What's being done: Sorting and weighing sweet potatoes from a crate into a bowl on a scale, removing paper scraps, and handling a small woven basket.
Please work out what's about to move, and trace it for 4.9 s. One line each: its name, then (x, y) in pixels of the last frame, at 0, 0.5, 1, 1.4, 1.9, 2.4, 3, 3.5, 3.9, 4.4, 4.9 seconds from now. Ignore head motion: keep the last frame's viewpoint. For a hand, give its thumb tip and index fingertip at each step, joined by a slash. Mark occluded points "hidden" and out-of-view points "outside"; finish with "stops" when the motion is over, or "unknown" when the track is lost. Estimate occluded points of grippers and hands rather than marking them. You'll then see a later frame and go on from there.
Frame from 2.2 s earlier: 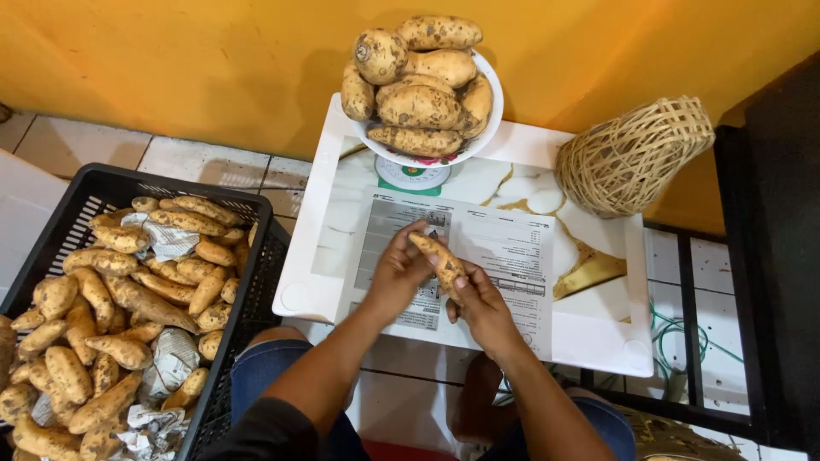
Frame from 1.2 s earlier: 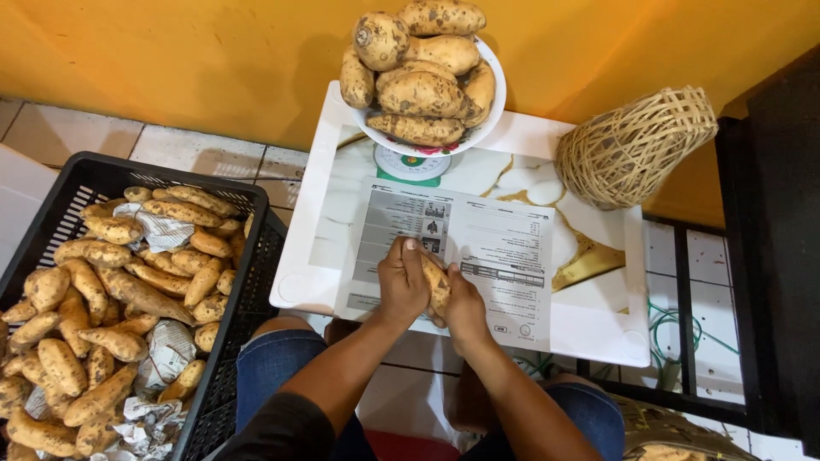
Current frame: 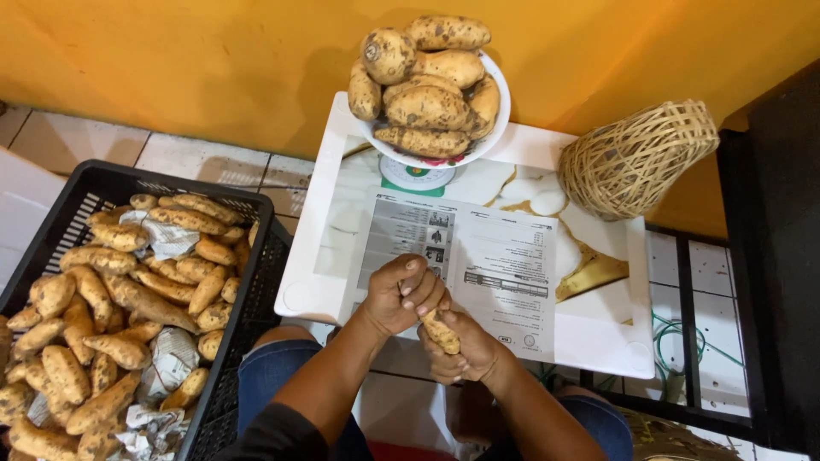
long tapered sweet potato: (436, 327) (434, 303) (431, 315) (434, 316) (430, 313) (431, 328) (465, 295) (461, 311) (468, 305) (479, 332) (455, 279)
left hand: (420, 266)/(402, 291) (430, 245)/(427, 288) (430, 244)/(414, 289) (423, 249)/(411, 294) (423, 251)/(429, 304) (440, 281)/(416, 312) (473, 314)/(470, 309) (469, 351)/(464, 342) (479, 318)/(465, 309) (486, 378)/(476, 367) (479, 322)/(476, 325)
right hand: (446, 313)/(439, 353) (417, 316)/(425, 304) (414, 343)/(419, 331) (415, 339)/(420, 331) (401, 330)/(411, 326) (416, 369)/(432, 356) (482, 258)/(477, 262) (446, 292)/(448, 305) (468, 272)/(467, 296) (468, 300)/(477, 318) (442, 302)/(440, 269)

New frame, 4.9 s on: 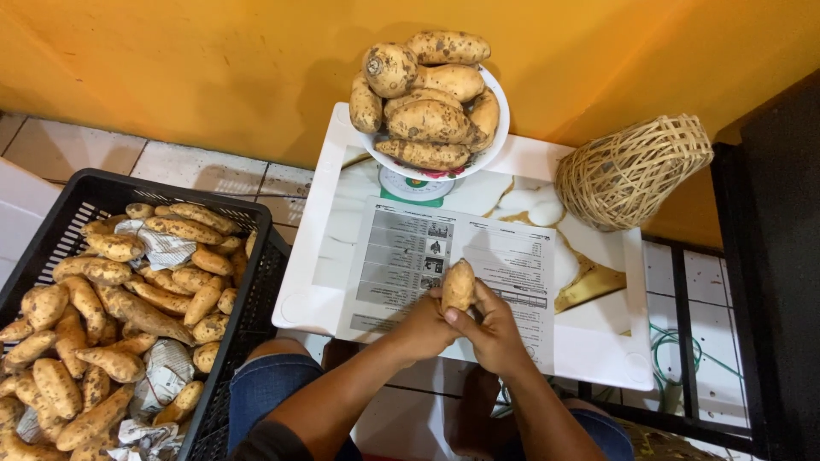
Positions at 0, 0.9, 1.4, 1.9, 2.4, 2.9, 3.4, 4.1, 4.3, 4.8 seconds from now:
long tapered sweet potato: (457, 289) (465, 61) (454, 70) (462, 78) stops
long speckled sweet potato: (96, 420) (96, 420) (96, 420) (96, 420) (96, 420) (96, 420) (168, 358) (265, 275) (402, 267) (452, 294)
left hand: (481, 334)/(478, 336) (476, 348)/(465, 345) (472, 351)/(465, 345) (469, 353)/(466, 346) (451, 346)/(446, 343) (189, 332)/(158, 320) (140, 398)/(101, 376) (262, 300)/(250, 281) (391, 241)/(417, 247) (448, 263)/(469, 287)
right hand: (445, 314)/(442, 279) (456, 80)/(485, 52) (449, 84)/(468, 57) (512, 191)/(521, 169) (496, 288)/(498, 273) (481, 301)/(480, 284) (466, 307)/(464, 290) (460, 307)/(455, 293) (464, 298)/(459, 283) (450, 288)/(458, 250)

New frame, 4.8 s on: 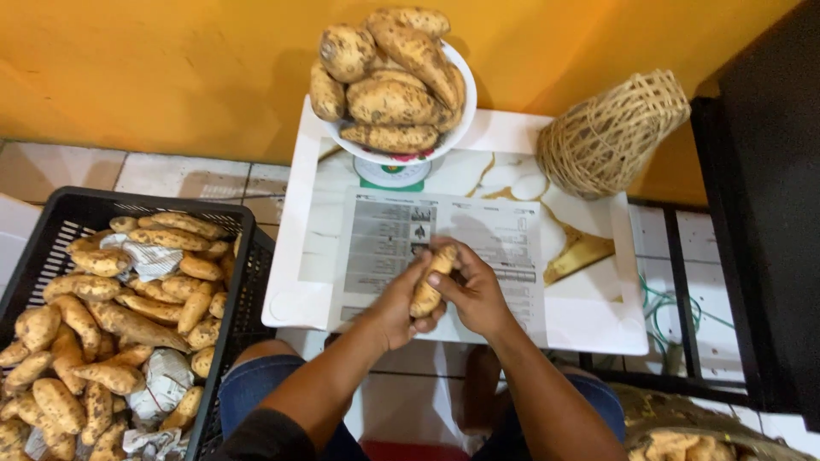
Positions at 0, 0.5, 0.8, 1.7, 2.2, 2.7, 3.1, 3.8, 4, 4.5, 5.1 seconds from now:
long speckled sweet potato: (433, 282) (452, 281) (453, 305) (460, 322) (455, 304) (458, 324) (455, 314) (466, 344) (462, 325) (461, 320) (444, 306)
left hand: (426, 250)/(450, 273) (458, 299)/(461, 297) (460, 337)/(460, 328) (470, 364)/(460, 349) (455, 315)/(452, 301) (477, 359)/(457, 353) (474, 339)/(469, 333) (480, 377)/(467, 371) (473, 348)/(468, 339) (473, 358)/(453, 345) (474, 328)/(473, 323)
right hand: (428, 276)/(434, 237) (461, 246)/(450, 262) (449, 256)/(448, 283) (472, 266)/(477, 295) (484, 241)/(480, 279) (487, 276)/(492, 307) (466, 267)/(476, 303) (447, 302)/(472, 321) (459, 262)/(474, 302) (484, 266)/(488, 295) (439, 288)/(451, 316)

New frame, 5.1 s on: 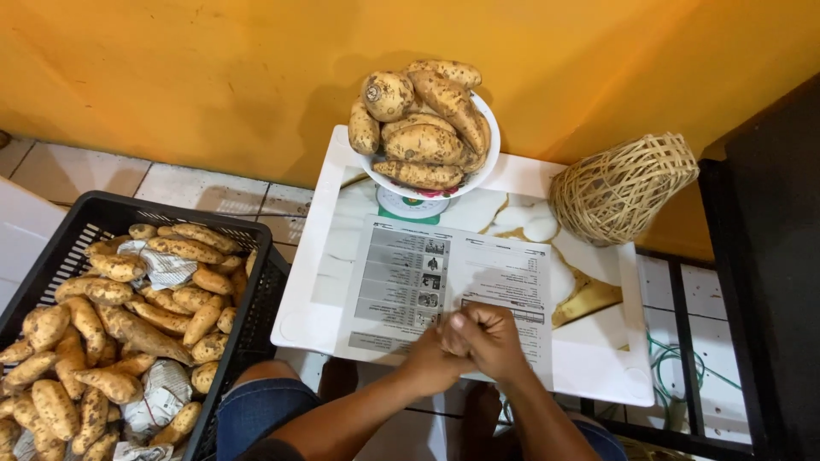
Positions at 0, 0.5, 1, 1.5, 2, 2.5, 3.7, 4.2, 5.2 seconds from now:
long speckled sweet potato: (455, 336) (462, 347) (464, 301) (449, 306) (422, 96) (440, 84) (424, 99) stops
small pointed sweet potato: (111, 385) (111, 385) (111, 385) (111, 385) (111, 385) (111, 385) hidden (100, 382) (172, 334)
left hand: (482, 360)/(482, 355) (463, 365)/(459, 342) (467, 323)/(461, 312) (452, 332)/(447, 302) (417, 126)/(400, 103) (421, 113)/(414, 103) (173, 361)/(140, 353) (141, 396)/(107, 365) (185, 323)/(188, 319)
right hand: (454, 317)/(463, 345) (469, 288)/(475, 331) (478, 282)/(469, 265) (493, 279)/(467, 272) (446, 303)/(436, 297) (437, 316)/(432, 298) (432, 330)/(427, 314) stops

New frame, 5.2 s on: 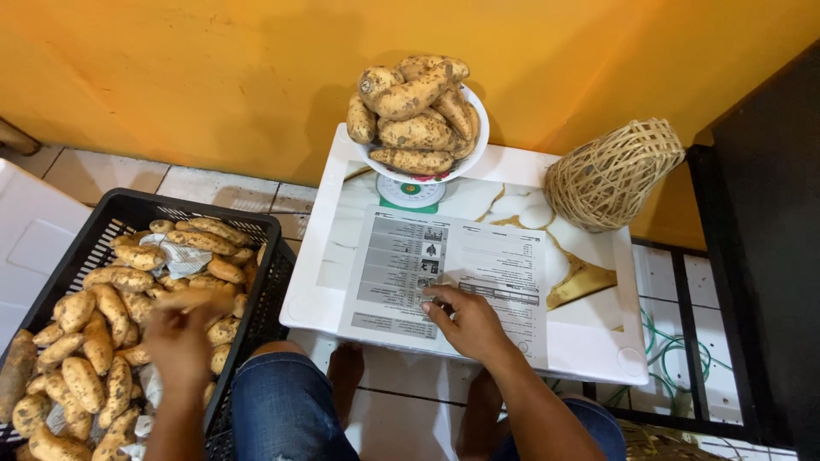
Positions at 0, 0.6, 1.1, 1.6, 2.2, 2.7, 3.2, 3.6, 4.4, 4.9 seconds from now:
small pointed sweet potato: (192, 302) (436, 262) (439, 263) (434, 265) (439, 295) (443, 321) (462, 331) (449, 316) (453, 320) (446, 282)
left hand: (203, 298)/(206, 296) (438, 273)/(432, 255) (441, 261)/(432, 263) (437, 262)/(422, 268) (452, 309)/(444, 307) (460, 369)/(443, 352) (466, 370)/(453, 361) (471, 349)/(469, 347) (471, 337)/(473, 347) (460, 310)/(455, 315)
right hand: (427, 308)/(422, 293) (442, 286)/(446, 251) (468, 264)/(451, 259) (439, 287)/(443, 258) (445, 291)/(454, 309) (451, 312)/(445, 318) (458, 305)/(460, 319) (454, 280)/(459, 318) (452, 279)/(462, 314) (476, 277)/(446, 259)

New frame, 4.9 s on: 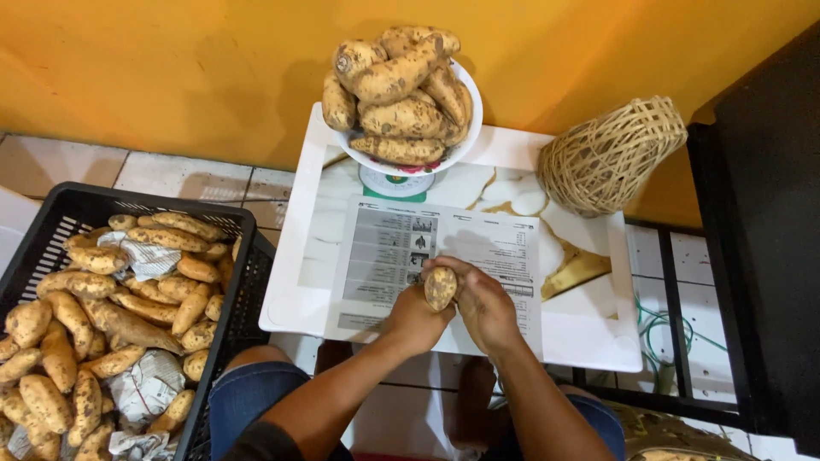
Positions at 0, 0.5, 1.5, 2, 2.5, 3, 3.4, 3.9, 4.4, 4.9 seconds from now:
small pointed sweet potato: (439, 288) (440, 292) (433, 288) (430, 289) (428, 285) (429, 284) (431, 286) (432, 288) (413, 268) (385, 246)
left hand: (454, 311)/(447, 315) (459, 303)/(450, 315) (448, 306)/(439, 289) (440, 306)/(430, 287) (422, 296)/(421, 278) (420, 298)/(419, 281) (421, 301)/(420, 282) (427, 302)/(424, 281) (430, 280)/(421, 268) (405, 243)/(402, 238)
right hand: (470, 276)/(437, 256) (430, 297)/(437, 268) (449, 281)/(447, 265) (449, 276)/(447, 270) (452, 279)/(448, 276) (453, 283)/(447, 277) (454, 285)/(449, 281) (459, 284)/(454, 280) (481, 287)/(475, 291) (394, 413)/(409, 409)

